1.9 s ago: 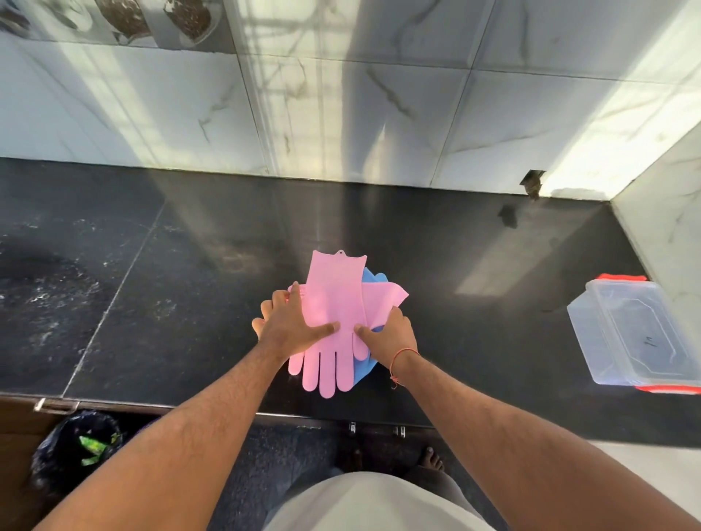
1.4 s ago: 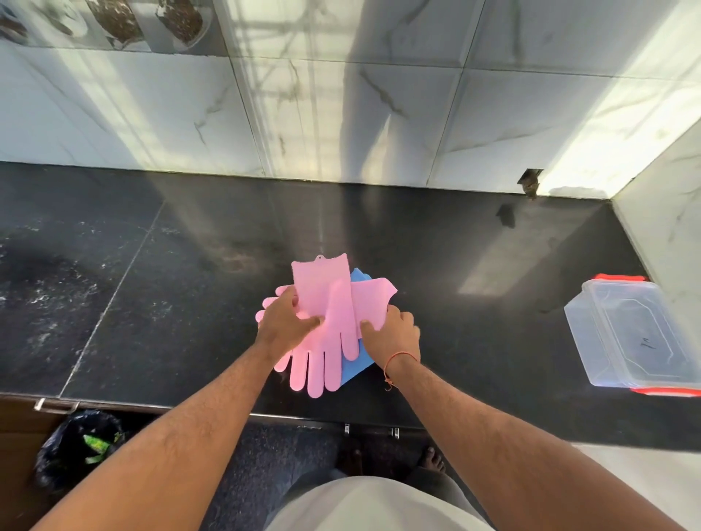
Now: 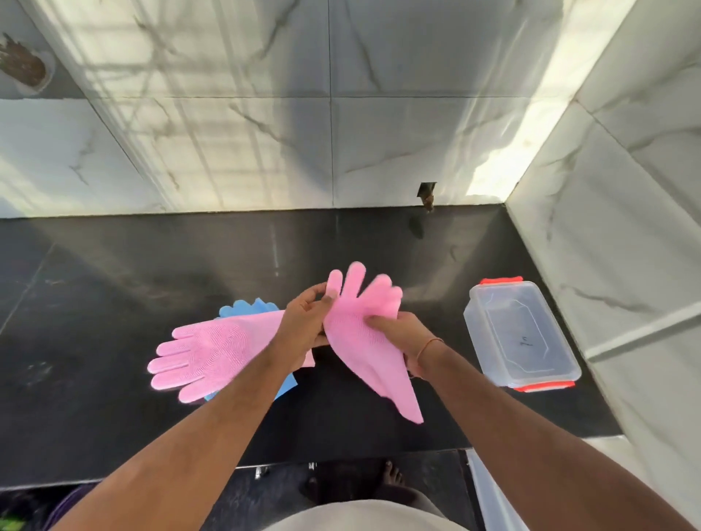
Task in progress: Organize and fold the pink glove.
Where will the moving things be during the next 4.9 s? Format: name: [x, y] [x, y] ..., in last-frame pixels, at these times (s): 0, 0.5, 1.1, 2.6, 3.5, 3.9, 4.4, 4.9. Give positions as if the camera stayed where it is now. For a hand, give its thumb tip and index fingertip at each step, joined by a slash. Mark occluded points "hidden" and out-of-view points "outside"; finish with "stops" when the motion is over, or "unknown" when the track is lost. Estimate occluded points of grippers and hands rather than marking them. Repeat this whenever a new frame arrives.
pink silicone glove: [365, 334] [345, 336] [343, 357] [344, 349] stops
pink silicone glove: [228, 348] [228, 348] [228, 348] [155, 341] [293, 336] [410, 339] [432, 362] [434, 360]
left hand: [337, 290]/[339, 283] [307, 309]/[306, 302] [303, 319]/[302, 311] [106, 336]/[107, 328] [303, 239]/[309, 231] [405, 265]/[408, 257] [437, 352]/[443, 310] [439, 353]/[436, 317]
right hand: [371, 322]/[369, 324] [354, 374]/[367, 350] [361, 385]/[362, 384] [196, 365]/[219, 339] [311, 362]/[321, 345] [428, 374]/[429, 369] [443, 398]/[454, 388] [440, 394]/[451, 390]

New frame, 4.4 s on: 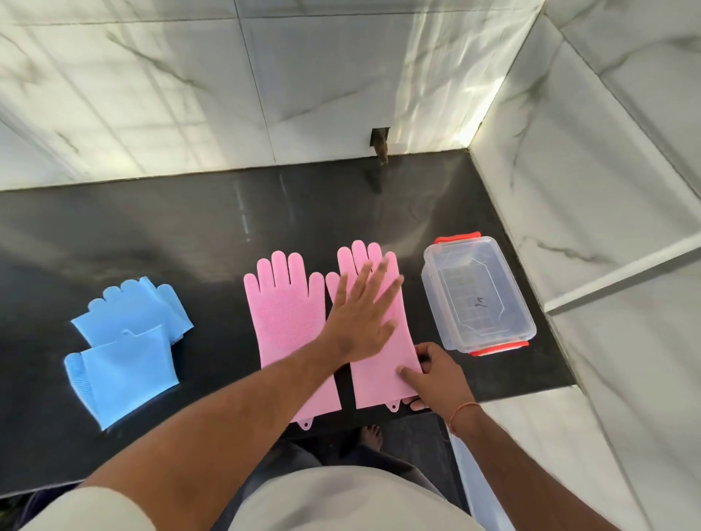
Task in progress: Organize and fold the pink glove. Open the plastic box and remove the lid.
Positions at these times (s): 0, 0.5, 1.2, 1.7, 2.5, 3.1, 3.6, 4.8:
pink silicone glove: [375, 339] [376, 338] [424, 325] stops
clear plastic lid: [481, 293] [481, 293] [481, 293] [477, 293] [466, 293] [466, 294] [468, 295] [475, 302]
left hand: [391, 320]/[396, 275] [394, 321]/[391, 282] [435, 245]/[426, 220] [445, 242]/[430, 267] [430, 291]/[433, 296] [418, 292]/[406, 286] [437, 303]/[439, 293] [434, 304]/[425, 302]
right hand: [398, 367]/[410, 354] [395, 363]/[406, 358] [493, 358]/[489, 369] [527, 320]/[525, 328] [535, 266]/[520, 292] [541, 282]/[530, 289] [537, 285]/[527, 293] [542, 283]/[535, 293]

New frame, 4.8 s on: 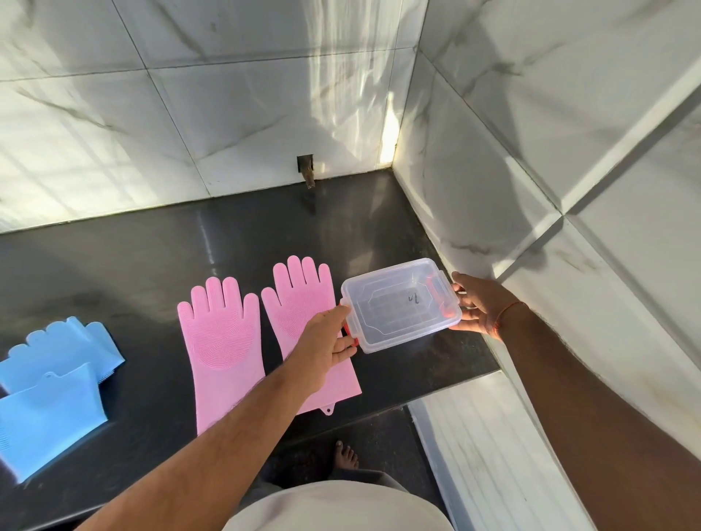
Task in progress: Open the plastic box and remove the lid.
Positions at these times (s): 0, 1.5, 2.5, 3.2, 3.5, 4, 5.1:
clear plastic lid: [400, 303] [398, 301] [402, 301] [386, 305] [383, 232] [360, 203] [360, 222]
left hand: [353, 307]/[348, 307] [349, 300]/[349, 301] [352, 296]/[353, 298] [343, 266]/[350, 281] [346, 228]/[348, 218] [327, 226]/[318, 218] [316, 248]/[315, 245]
right hand: [448, 277]/[448, 288] [449, 273]/[448, 285] [447, 273]/[444, 289] [456, 256]/[461, 280] [448, 196]/[407, 248] [396, 213]/[392, 217] [374, 221]/[380, 221]

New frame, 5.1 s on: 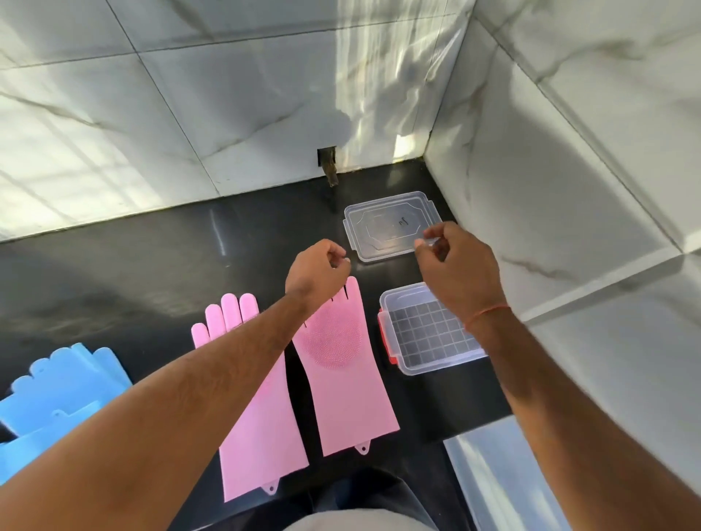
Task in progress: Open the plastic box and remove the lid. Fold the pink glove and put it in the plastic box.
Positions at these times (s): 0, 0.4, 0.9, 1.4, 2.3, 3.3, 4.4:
pink silicone glove: [260, 416] [260, 416] [260, 416] [260, 416] hidden hidden [117, 503]
pink silicone glove: [343, 363] [343, 363] [342, 361] [291, 344] [256, 376] [262, 382] [266, 379]
left hand: [344, 260]/[343, 256] [350, 288]/[340, 304] [355, 306]/[337, 292] [257, 298]/[265, 307] [194, 351]/[190, 336] [192, 371]/[166, 332] [194, 359]/[188, 338]
right hand: [419, 240]/[425, 237] [368, 389]/[375, 396] [357, 417]/[369, 410] [295, 447]/[292, 441] [239, 488]/[221, 474] [285, 360]/[289, 349] [272, 342]/[278, 340]

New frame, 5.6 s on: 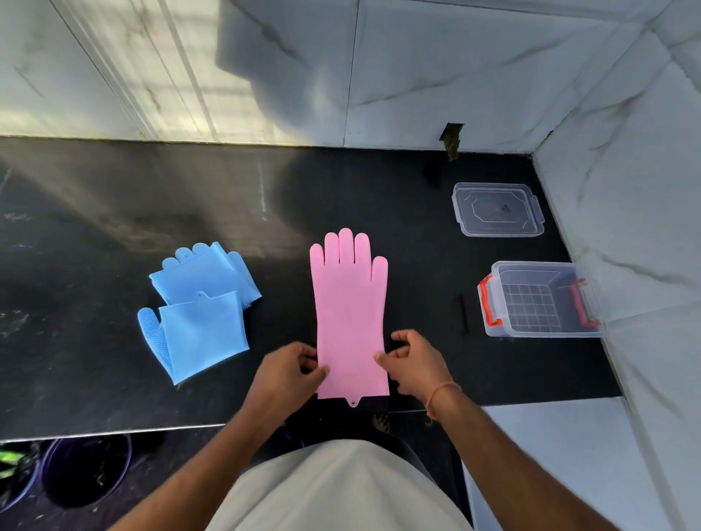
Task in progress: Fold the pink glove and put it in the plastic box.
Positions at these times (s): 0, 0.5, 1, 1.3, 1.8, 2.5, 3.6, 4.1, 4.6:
pink silicone glove: hidden [326, 363] [325, 372] [334, 349] [349, 312] [351, 318] [550, 285] [548, 298] [544, 301]
pink silicone glove: [349, 317] [350, 319] [350, 320] [352, 344] [350, 314] [351, 321] [549, 287] [547, 300] [544, 301]
clear plastic box with red latches: [539, 300] [539, 300] [539, 300] [539, 300] [539, 300] [539, 300] [539, 300] [539, 300] [550, 310]
left hand: [328, 367]/[319, 359] [317, 368]/[326, 349] [320, 370]/[338, 357] [315, 391]/[335, 385] [329, 307]/[314, 320] [346, 313]/[339, 298] [565, 278]/[557, 257] [564, 286]/[565, 270] [561, 295]/[566, 271]
right hand: [377, 351]/[391, 336] [380, 363]/[388, 344] [382, 356]/[374, 342] [384, 382]/[372, 376] [373, 313]/[385, 325] [359, 323]/[365, 318] [561, 303]/[572, 298] [545, 310]/[557, 309] [547, 317]/[558, 298]

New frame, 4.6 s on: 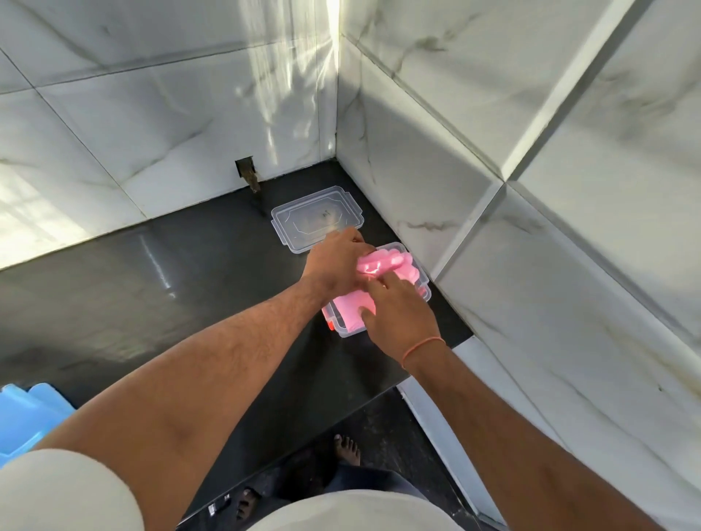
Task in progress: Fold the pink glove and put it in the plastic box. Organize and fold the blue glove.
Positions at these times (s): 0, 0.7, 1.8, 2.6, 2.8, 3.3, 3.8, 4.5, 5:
pink silicone glove: [367, 287] [351, 298] [364, 300] stops
pink silicone glove: [367, 287] [351, 298] [364, 300] stops
clear plastic box with red latches: [375, 292] [360, 293] [372, 293] stops
blue silicone glove: outside outside outside outside outside outside outside [146, 412] [170, 404]
left hand: [376, 275]/[375, 251] [338, 289]/[327, 291] [225, 323]/[213, 288] outside outside outside outside [88, 352]/[122, 336] [134, 343]/[150, 337]
right hand: [360, 304]/[365, 282] [357, 290]/[358, 264] [235, 315]/[221, 280] [29, 471]/[42, 435] [44, 463]/[54, 431] [3, 444]/[23, 504] outside [163, 425]/[163, 391] [216, 430]/[215, 426]

